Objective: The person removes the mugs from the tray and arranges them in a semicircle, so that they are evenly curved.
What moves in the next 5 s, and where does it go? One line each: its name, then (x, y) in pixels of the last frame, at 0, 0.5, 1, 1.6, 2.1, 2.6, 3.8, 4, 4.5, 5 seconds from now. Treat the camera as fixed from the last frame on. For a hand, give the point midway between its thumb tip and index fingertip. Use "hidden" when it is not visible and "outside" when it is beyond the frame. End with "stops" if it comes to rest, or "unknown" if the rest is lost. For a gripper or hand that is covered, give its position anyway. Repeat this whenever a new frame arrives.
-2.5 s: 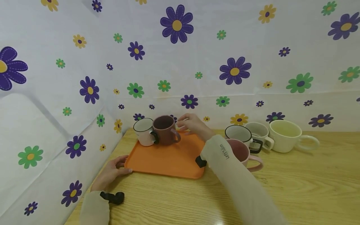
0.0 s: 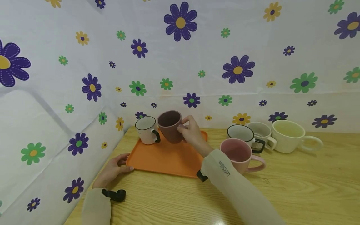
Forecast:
brown mug: (170, 127) (171, 125) (178, 118) (194, 111) (211, 107) (223, 108) (250, 113) (255, 114) (271, 117) (284, 124)
right hand: (180, 125) (182, 124) (191, 116) (207, 110) (224, 106) (235, 106) (266, 113) (271, 115) (288, 120) (301, 128)

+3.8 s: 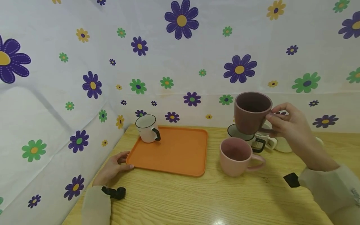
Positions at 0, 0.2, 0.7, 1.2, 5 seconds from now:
brown mug: (251, 113) (256, 114) (272, 118) (285, 125) (319, 153)
right hand: (267, 114) (272, 115) (289, 121) (303, 130) unknown

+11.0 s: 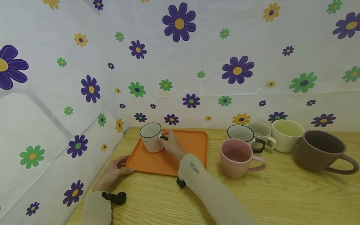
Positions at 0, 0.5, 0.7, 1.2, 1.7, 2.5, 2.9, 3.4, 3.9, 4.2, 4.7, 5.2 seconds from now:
white mug with black rim and rounded black handle: (152, 137) (154, 137) (154, 137) (155, 137) (162, 136) (179, 124) (190, 121) (202, 120) (216, 121) (225, 122) (240, 124) (256, 128)
right hand: (161, 136) (164, 135) (165, 134) (167, 134) (175, 132) (193, 121) (203, 118) (216, 119) (231, 119) (241, 120) (256, 124) (273, 129)

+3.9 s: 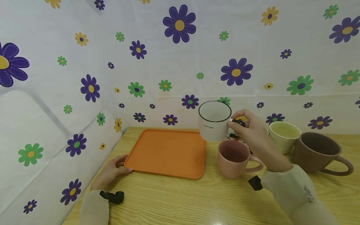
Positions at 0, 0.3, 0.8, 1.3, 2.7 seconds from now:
white mug with black rim and rounded black handle: (214, 121) (224, 122) (238, 125) (254, 129) (287, 150)
right hand: (229, 120) (239, 121) (254, 125) (270, 131) (306, 154)

